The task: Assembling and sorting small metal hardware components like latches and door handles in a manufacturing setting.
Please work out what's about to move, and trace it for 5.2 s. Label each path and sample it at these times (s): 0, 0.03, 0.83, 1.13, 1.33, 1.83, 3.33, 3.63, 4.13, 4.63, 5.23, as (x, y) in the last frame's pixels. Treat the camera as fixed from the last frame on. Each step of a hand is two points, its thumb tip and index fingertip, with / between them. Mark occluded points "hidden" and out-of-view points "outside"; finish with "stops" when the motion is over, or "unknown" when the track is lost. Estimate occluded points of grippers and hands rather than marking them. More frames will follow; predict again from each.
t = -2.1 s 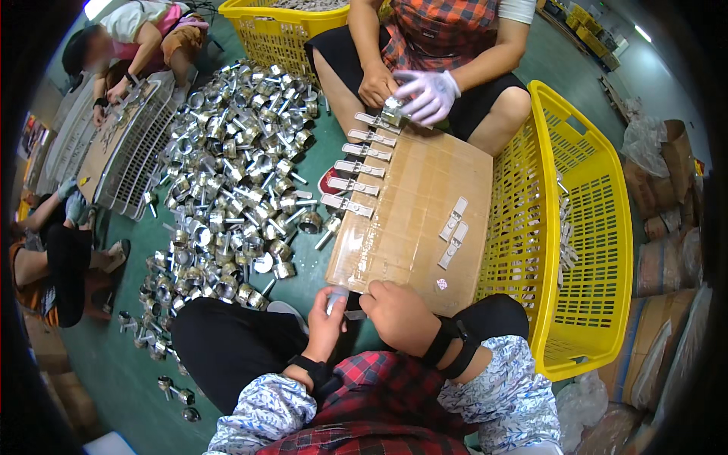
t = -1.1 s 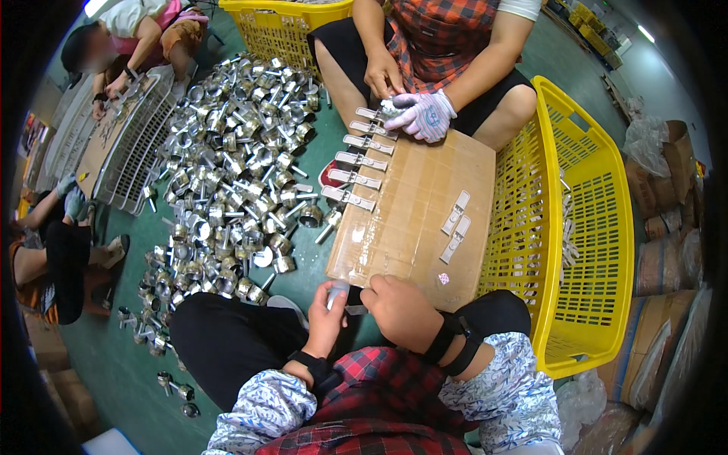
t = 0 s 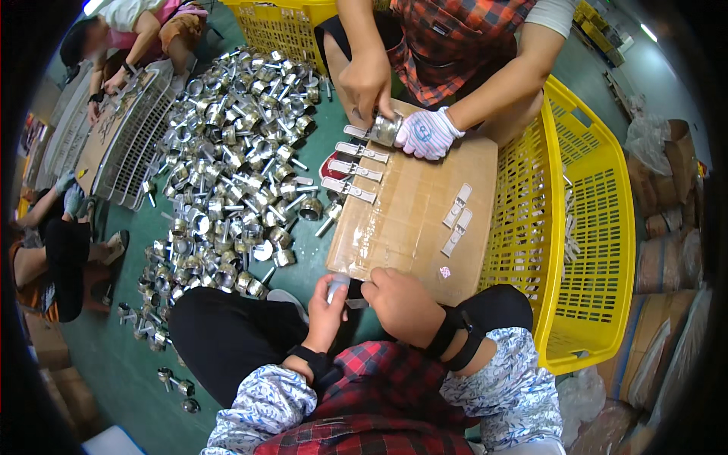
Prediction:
roll of clear tape: (337, 289) (336, 289) (336, 289) (336, 288) (336, 290) (335, 299) (330, 318) (334, 331) (326, 351) (327, 355) (319, 362)
small metal cutter blade: (357, 304) (357, 304) (356, 304) (356, 304) (356, 304) (357, 311) (361, 310) (369, 316) (374, 310) stops
left hand: (344, 284)/(341, 277) (344, 284)/(341, 277) (343, 287)/(340, 278) (344, 286)/(341, 278) (344, 289)/(341, 279) (342, 298)/(339, 281) (335, 309)/(324, 286) (342, 339)/(322, 302) (317, 351)/(325, 333) (335, 351)/(329, 314) (326, 353)/(331, 347)
right hand: (375, 299)/(377, 296) (375, 299)/(378, 296) (375, 299)/(371, 297) (376, 299)/(373, 297) (375, 302)/(374, 299) (379, 307)/(381, 306) (383, 308)/(382, 304) (389, 316)/(389, 313) (392, 312)/(395, 309) stops

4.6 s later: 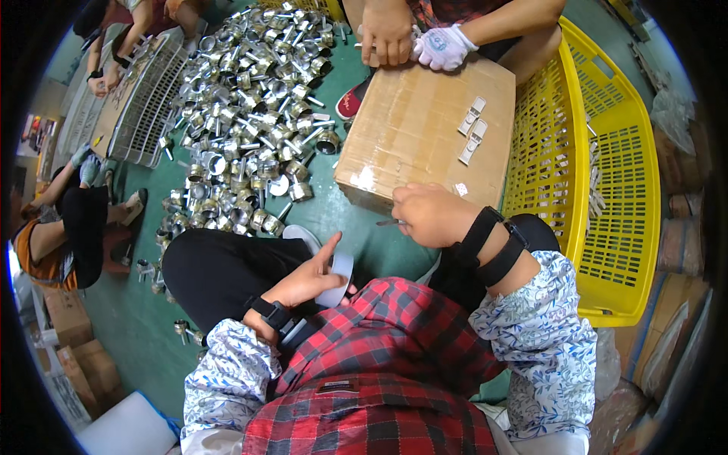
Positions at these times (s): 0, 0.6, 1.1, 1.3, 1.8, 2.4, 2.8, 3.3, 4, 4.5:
roll of clear tape: (337, 280) (326, 286) (329, 285) (330, 285) (333, 291) (334, 227) (331, 225) (338, 246) (349, 254) (349, 260)
left hand: (344, 274)/(341, 236) (335, 276)/(340, 270) (336, 271)/(340, 269) (340, 275)/(345, 273) (345, 276)/(350, 271) (332, 213)/(338, 192) (332, 206)/(345, 193) (352, 216)/(358, 219) (362, 225)/(369, 229) (359, 222)/(367, 230)
right hand: (406, 225)/(409, 223) (405, 224)/(407, 221) (405, 226)/(406, 222) (404, 227)/(405, 224) (405, 229)/(406, 223) (404, 227)/(406, 225) (409, 222)/(407, 225) (410, 219)/(406, 223) (405, 220)/(399, 218) (377, 207)/(382, 195)

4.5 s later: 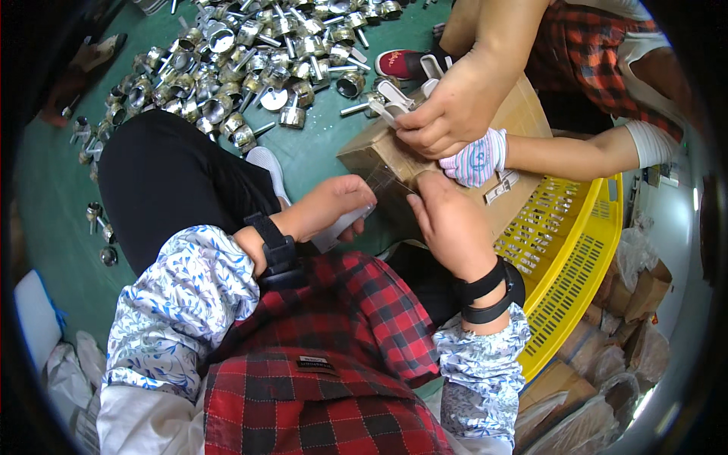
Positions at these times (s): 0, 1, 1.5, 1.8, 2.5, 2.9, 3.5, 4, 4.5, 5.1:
roll of clear tape: (341, 226) (342, 230) (444, 153) (494, 145) (503, 109) (493, 87) (501, 96) (507, 103) (495, 64) (514, 81)
small metal cutter blade: hidden hidden (409, 178) (432, 194) (431, 183) hidden hidden hidden (566, 165) (602, 92)
left hand: (374, 194)/(374, 204) (364, 197)/(364, 207) (465, 116)/(462, 131) (512, 105)/(510, 117) (514, 85)/(515, 100) (509, 68)/(510, 81) (516, 80)/(518, 95) (519, 99)/(519, 111) (494, 53)/(503, 67) (511, 73)/(513, 90)
right hand: (415, 197)/(427, 189) (400, 210)/(401, 211) (426, 193)/(430, 194) (450, 205)/(452, 205) (444, 193)/(448, 194) (435, 171)/(439, 175) (442, 167)/(441, 165) (444, 168)/(441, 168) (571, 147)/(577, 127) (595, 93)/(599, 82)

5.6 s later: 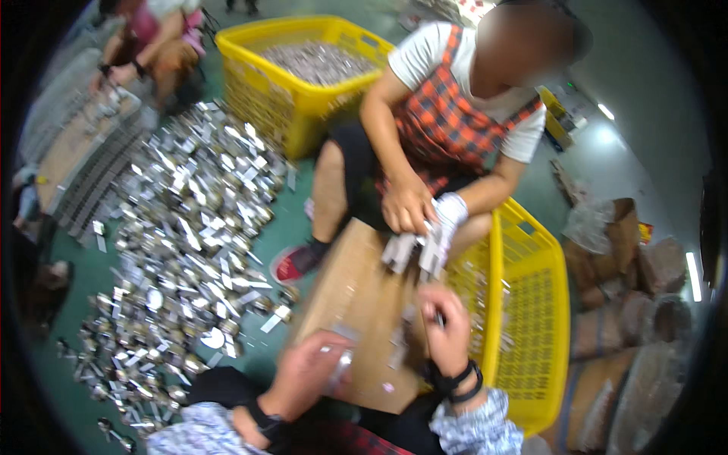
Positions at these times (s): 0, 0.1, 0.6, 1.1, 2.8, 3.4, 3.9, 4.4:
roll of clear tape: (340, 358) (347, 357) (357, 349) (376, 350) (378, 352) (378, 354) (378, 349) (380, 346)
small metal cutter blade: (439, 317) (422, 356) (377, 422) (391, 435) (388, 439) (389, 444) (395, 449) (393, 449)
left hand: (338, 344)/(348, 342) (347, 342)/(357, 338) (363, 327)/(359, 308) (390, 332)/(384, 316) stops
right hand: (428, 306)/(427, 296) (410, 343)/(411, 333) (377, 409)/(375, 402) (397, 422)/(398, 416) (394, 427)/(393, 421) (395, 432)/(394, 426) (385, 433)/(384, 431) (381, 433)/(380, 431)

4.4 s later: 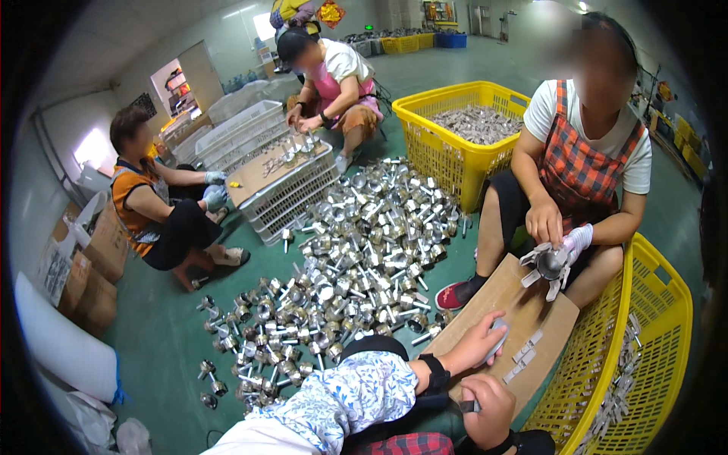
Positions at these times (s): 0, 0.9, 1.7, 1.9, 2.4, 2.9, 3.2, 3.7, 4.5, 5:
small metal cutter blade: (469, 406) (466, 409) (468, 408) (469, 408) (489, 386) hidden hidden hidden hidden hidden
right hand: (467, 386)/(467, 379) (476, 400)/(476, 386) (475, 402)/(478, 386) (476, 403)/(480, 386) (498, 383)/(500, 364) (572, 300)/(577, 274) (572, 290)/(571, 274) (569, 290)/(571, 269) (569, 292)/(578, 270) (573, 290)/(577, 276)

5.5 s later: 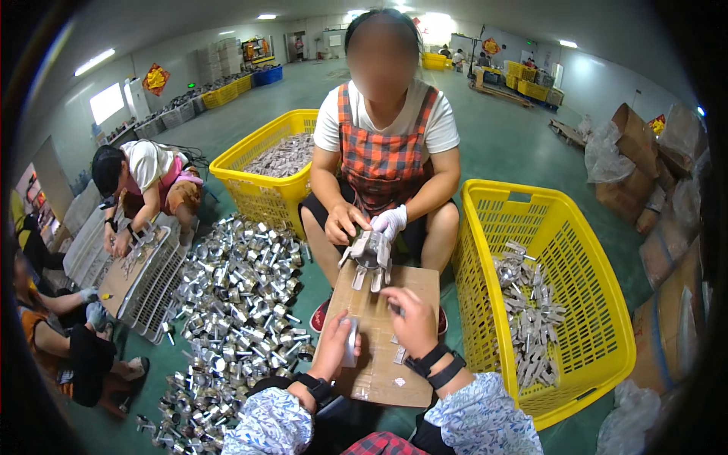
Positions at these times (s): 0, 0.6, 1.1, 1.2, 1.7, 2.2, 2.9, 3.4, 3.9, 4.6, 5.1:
roll of clear tape: (349, 341) (331, 316) (341, 309) (341, 307) (343, 307) (343, 307) (341, 307) (340, 306) (341, 306) (342, 306) (341, 312)
left hand: (347, 319)/(348, 309) (331, 294)/(323, 284) (342, 294)/(342, 285) stops
right hand: (395, 307)/(388, 291) (356, 399)/(337, 385) (352, 393)/(336, 380) (352, 394)/(335, 380) (353, 393)/(334, 377) (354, 392)/(332, 379) (355, 394)/(333, 380) (351, 393)/(336, 379) (352, 393)/(332, 381) (352, 394)/(332, 381) (350, 394)/(343, 385)

